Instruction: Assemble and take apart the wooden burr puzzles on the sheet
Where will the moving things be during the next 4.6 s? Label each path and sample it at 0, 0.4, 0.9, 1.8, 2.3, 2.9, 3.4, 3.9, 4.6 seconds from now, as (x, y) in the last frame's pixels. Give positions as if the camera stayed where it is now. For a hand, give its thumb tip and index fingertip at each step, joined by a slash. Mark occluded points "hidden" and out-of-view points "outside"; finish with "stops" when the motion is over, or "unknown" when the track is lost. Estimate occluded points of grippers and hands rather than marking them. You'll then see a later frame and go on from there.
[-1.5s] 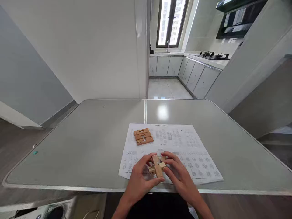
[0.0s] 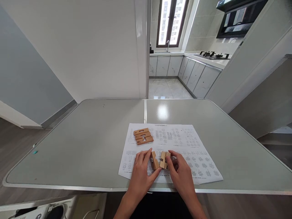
pale notched wooden block: (155, 161) (153, 160) (151, 156) (141, 144) stops
pale notched wooden block: (163, 160) (160, 159) (155, 156) (146, 148) stops
pale notched wooden block with dark mark: (167, 162) (164, 162) (154, 162) (148, 152) stops
left hand: (158, 168)/(154, 147) (160, 170)/(157, 150) (153, 163)/(152, 149) (129, 158)/(125, 149) (128, 159)/(129, 155) (128, 162)/(130, 159) (129, 162)/(130, 160) (129, 163)/(131, 161) (130, 164)/(132, 161)
right hand: (168, 156)/(168, 153) (166, 160)/(164, 151) (166, 162)/(163, 151) (165, 162)/(160, 160) (164, 164)/(160, 166) stops

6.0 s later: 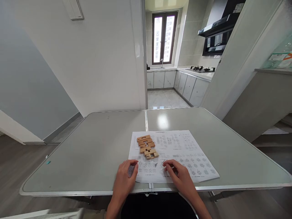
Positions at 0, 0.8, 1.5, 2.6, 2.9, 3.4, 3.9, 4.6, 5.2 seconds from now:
reddish-brown slotted wooden slat: (143, 138) (143, 138) (144, 138) (138, 153) (138, 157) (136, 157) (136, 156) (137, 157) (145, 158)
reddish-brown notched wooden slat: (145, 142) (145, 142) (145, 142) (145, 142) (145, 142) (145, 142) (144, 138) (154, 137) (164, 152)
left hand: (138, 165)/(139, 164) (137, 165)/(139, 164) (144, 138)/(144, 134) (137, 154)/(138, 160) (138, 158)/(139, 164) (136, 158)/(137, 162) (136, 158)/(137, 161) (137, 158)/(138, 161) (146, 161)/(149, 158)
right hand: (166, 164)/(163, 167) (166, 164)/(164, 168) (167, 164)/(164, 167) (164, 162)/(160, 162) (158, 159)/(155, 157) (152, 147)/(151, 149) (146, 146)/(145, 138) (154, 144)/(154, 142) (165, 159)/(164, 169)

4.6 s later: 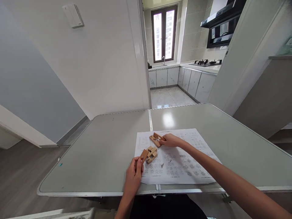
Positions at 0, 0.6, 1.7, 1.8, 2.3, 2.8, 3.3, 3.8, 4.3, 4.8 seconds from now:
reddish-brown slotted wooden slat: (143, 158) (151, 159) (158, 163) (157, 162) (152, 162) (153, 162) (152, 162) (154, 161) (155, 160) (159, 161)
reddish-brown notched wooden slat: (159, 137) (170, 154) (173, 148) stops
reddish-brown notched wooden slat: (155, 142) (155, 142) (155, 142) (155, 142) (155, 142) (156, 139) (161, 153) (163, 165) (163, 165) (165, 166)
left hand: (142, 159)/(144, 162) (152, 163)/(154, 159) (157, 165)/(160, 160) (156, 164)/(159, 160) (153, 165)/(155, 162) (152, 165)/(154, 160) (153, 165)/(155, 161) (155, 165)/(155, 158) (155, 167)/(154, 155) (160, 170)/(159, 155)
right hand: (160, 143)/(160, 141) (171, 160)/(170, 170) (174, 147)/(176, 152) (173, 146)/(175, 151) (165, 143)/(164, 142) (158, 140)/(159, 142) (166, 152)/(167, 160) (167, 166)/(167, 173) stops

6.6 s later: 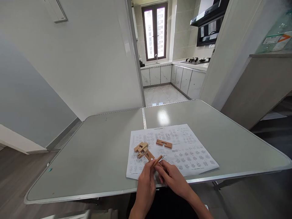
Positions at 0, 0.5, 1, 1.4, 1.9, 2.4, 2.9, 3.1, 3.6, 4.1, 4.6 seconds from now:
reddish-brown slotted wooden slat: (156, 162) (153, 161) (153, 162) (153, 163) (150, 165) (150, 165) (153, 164) (154, 166) (155, 171) (155, 171) (172, 139)
reddish-brown notched wooden slat: (164, 144) (164, 144) (164, 143) (161, 144) (160, 156) (160, 158) (152, 165) (150, 168) (150, 174) (150, 174) (169, 138)
reddish-brown notched wooden slat: (153, 161) (152, 161) (153, 162) (153, 163) (153, 164) (152, 165) (152, 166) (152, 167) (153, 171) (155, 173) (172, 140)
left hand: (153, 170)/(158, 160) (151, 168)/(154, 160) (150, 168)/(151, 159) (150, 168)/(146, 157) (148, 168)/(146, 157) (146, 168)/(146, 158) (151, 172)/(146, 155) (157, 177)/(145, 155) (161, 183)/(147, 155) (165, 190)/(151, 159) (161, 176)/(155, 157)
right hand: (156, 166)/(159, 174) (164, 152)/(164, 154) (166, 146)/(167, 147) (166, 146)/(164, 152) (163, 154)/(158, 157) (163, 156)/(159, 156) (157, 162)/(154, 163) (156, 164)/(154, 165) (157, 168)/(156, 171) (158, 166)/(156, 170) (176, 137)/(177, 140)

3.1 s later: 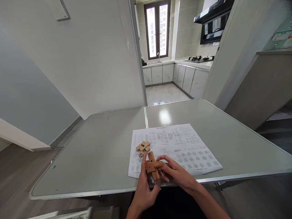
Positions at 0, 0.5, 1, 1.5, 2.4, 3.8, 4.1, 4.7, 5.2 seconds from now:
reddish-brown slotted wooden slat: (156, 165) (157, 170) (157, 170) (175, 138) (186, 125) stops
reddish-brown notched wooden slat: (152, 167) (152, 173) (152, 173) (172, 137) (184, 125) stops
reddish-brown notched wooden slat: (154, 166) (155, 170) (157, 172) (175, 139) (186, 126) stops
pale notched wooden block: (141, 145) (141, 145) (141, 145) (141, 145) (141, 145) (141, 146) (141, 147) (144, 158) (144, 158)
pale notched wooden block: (145, 146) (145, 146) (145, 146) (145, 146) (145, 146) (145, 146) (145, 147) (147, 155) (147, 163)
pale notched wooden block with dark mark: (144, 152) (144, 152) (144, 152) (144, 152) (144, 152) (144, 152) (144, 152) (152, 159) (153, 160)
left hand: (159, 176)/(147, 154) (163, 182)/(149, 154) (167, 190)/(153, 158) (164, 175)/(157, 156) (162, 173)/(163, 165) (146, 153)/(139, 141) (145, 152)/(139, 141) (154, 167)/(143, 152) (150, 169)/(143, 151)
right hand: (158, 163)/(156, 164) (159, 167)/(158, 170) (160, 165)/(158, 169) (179, 136)/(180, 139) (187, 124)/(187, 125) (174, 157)/(171, 159) stops

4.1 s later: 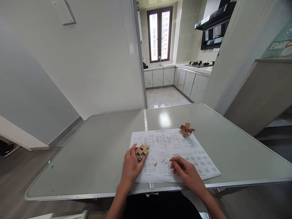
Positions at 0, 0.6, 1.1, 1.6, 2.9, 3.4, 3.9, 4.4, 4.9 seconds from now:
pale notched wooden block: (140, 150) (142, 161) (142, 162) (143, 163) (144, 167) (149, 185) (148, 183) (138, 172) (137, 173)
pale notched wooden block: (143, 150) (145, 159) (145, 167) stops
pale notched wooden block with dark mark: (143, 155) (150, 163) (151, 164) (151, 164) (157, 166) (151, 192) (150, 185) (135, 169) (136, 169)
left hand: (144, 155)/(138, 144) (152, 171)/(142, 156) (148, 173)/(141, 154) (150, 174)/(145, 151) (137, 167)/(147, 158) (146, 189)/(155, 168) (151, 184)/(159, 183) (140, 170)/(142, 171) (136, 170)/(138, 163)
right hand: (172, 161)/(170, 163) (171, 162)/(169, 164) (171, 163)/(169, 164) (157, 174)/(153, 156) (158, 176)/(157, 156) (158, 201)/(141, 178) (155, 194)/(142, 174) (155, 169)/(153, 158) (147, 172)/(144, 159)

